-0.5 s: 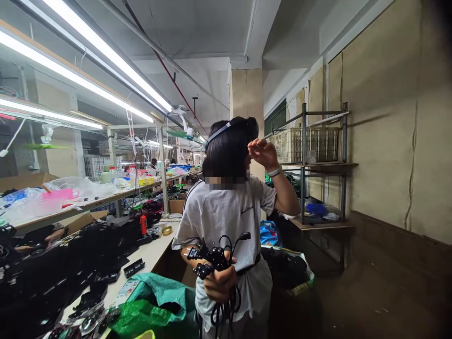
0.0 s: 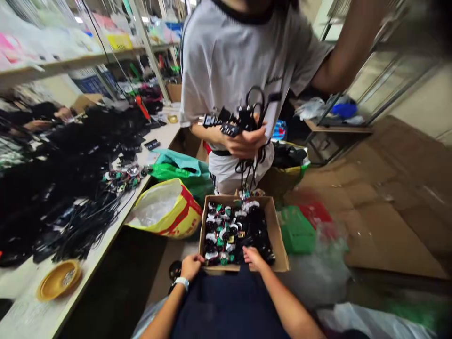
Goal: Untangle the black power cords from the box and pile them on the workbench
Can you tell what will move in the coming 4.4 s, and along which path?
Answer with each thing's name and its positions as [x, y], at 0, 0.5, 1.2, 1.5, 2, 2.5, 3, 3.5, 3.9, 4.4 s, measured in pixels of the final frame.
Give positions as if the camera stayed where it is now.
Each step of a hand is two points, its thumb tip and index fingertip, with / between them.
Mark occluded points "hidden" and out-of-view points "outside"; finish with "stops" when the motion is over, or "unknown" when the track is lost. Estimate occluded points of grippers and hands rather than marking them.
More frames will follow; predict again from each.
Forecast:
bundle of black power cords: hidden hidden hidden hidden hidden [242, 226] [264, 224] [387, 251] [362, 230] [390, 237]
black power cord: hidden hidden hidden hidden hidden hidden [205, 219] [206, 188] [212, 191] [184, 193]
left hand: [201, 262]/[203, 264] [193, 282]/[198, 282] [187, 284]/[191, 284] [217, 255]/[219, 254] [254, 242]/[250, 235] [251, 232]/[243, 225] [215, 214]/[212, 229] [209, 175]/[210, 195] [228, 195]/[226, 197] [197, 178]/[194, 198]

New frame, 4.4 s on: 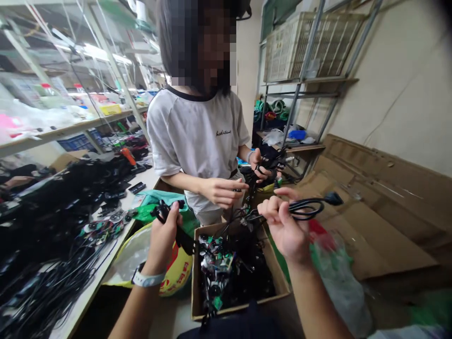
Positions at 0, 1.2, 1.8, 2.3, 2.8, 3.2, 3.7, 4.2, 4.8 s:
bundle of black power cords: [293, 209] [231, 231] [240, 221] [271, 218] [240, 233] [283, 229] [294, 233] [312, 235] [322, 244]
black power cord: [169, 218] [201, 232] [195, 228] [203, 228] [221, 220] hidden hidden hidden hidden
black power cord: hidden hidden hidden hidden hidden hidden [221, 221] [223, 227] [181, 190]
left hand: [179, 204]/[179, 223] [213, 234]/[213, 221] [201, 228]/[200, 219] [214, 233]/[209, 219] [238, 233]/[240, 220] [201, 233]/[197, 250] [222, 221]/[217, 218] [224, 234]/[224, 244] [165, 203]/[171, 195]
right hand: [296, 196]/[290, 189] [219, 239]/[218, 226] [226, 229]/[235, 236] [259, 215]/[257, 194] [230, 251]/[228, 213] [263, 227]/[270, 224] [281, 228]/[280, 207] [301, 231]/[317, 235] [307, 242]/[316, 252]

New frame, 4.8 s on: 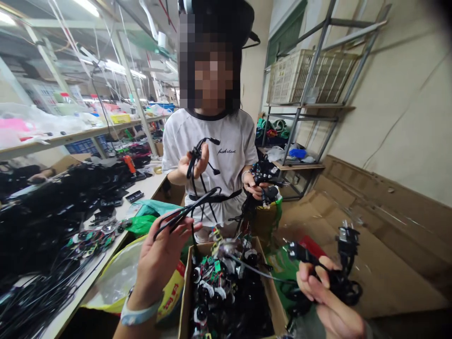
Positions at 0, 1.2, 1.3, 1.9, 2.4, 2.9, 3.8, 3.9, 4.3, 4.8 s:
bundle of black power cords: [331, 282] [356, 275] [351, 274] [290, 270] [259, 275] [249, 285] hidden hidden hidden outside
black power cord: [185, 212] [118, 227] [108, 215] [157, 264] [199, 303] [211, 269] hidden hidden hidden hidden
left hand: [168, 225]/[174, 216] [117, 244]/[117, 225] [100, 240]/[98, 220] [87, 281]/[157, 254] [207, 275]/[240, 262] [210, 246]/[229, 235] [238, 279]/[231, 287] [249, 293]/[245, 295] unknown
right hand: [314, 278]/[324, 291] [375, 254]/[370, 278] unknown

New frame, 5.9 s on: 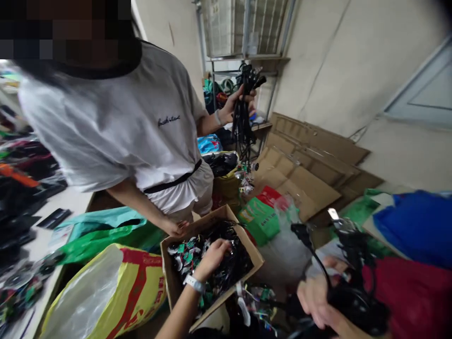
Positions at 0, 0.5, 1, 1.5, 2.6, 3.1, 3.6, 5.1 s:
bundle of black power cords: [343, 297] [350, 296] [356, 295] [281, 240] hidden hidden [325, 261] [313, 300]
left hand: [228, 242]/[232, 249] [235, 261]/[234, 256] unknown

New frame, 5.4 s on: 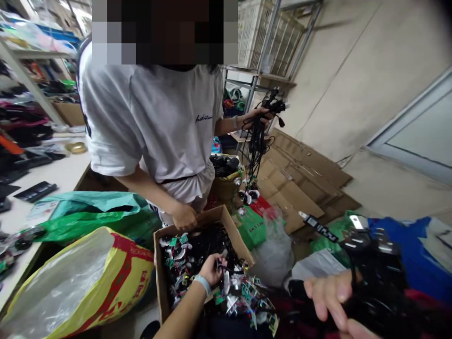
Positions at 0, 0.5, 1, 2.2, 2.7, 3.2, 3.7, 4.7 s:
bundle of black power cords: [357, 297] [288, 255] [316, 232] [258, 218] [267, 214] hidden hidden [273, 192]
black power cord: [219, 264] [210, 219] [205, 211] [197, 229] [196, 231] [216, 233] [228, 241] [121, 230]
left hand: [224, 252]/[223, 257] [219, 225]/[215, 225] [217, 220]/[212, 217] [204, 234]/[200, 231] [206, 236]/[187, 237] [242, 245]/[234, 230] outside/[163, 45] [157, 225]/[149, 220]
right hand: [348, 314]/[337, 304] [274, 256]/[269, 256] [301, 225]/[302, 232] [248, 213]/[247, 210] [258, 208]/[257, 206] unknown

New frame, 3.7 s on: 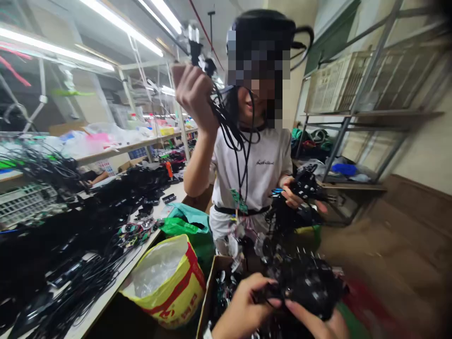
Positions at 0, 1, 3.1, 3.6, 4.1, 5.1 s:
bundle of black power cords: hidden [343, 270] hidden hidden [153, 221] [87, 285]
black power cord: [265, 294] [197, 238] hidden hidden hidden hidden
left hand: [233, 121]/[244, 131] [216, 246]/[212, 238] [252, 280]/[264, 286] [250, 306]/[261, 324] [106, 283]/[129, 280] outside/[14, 331]

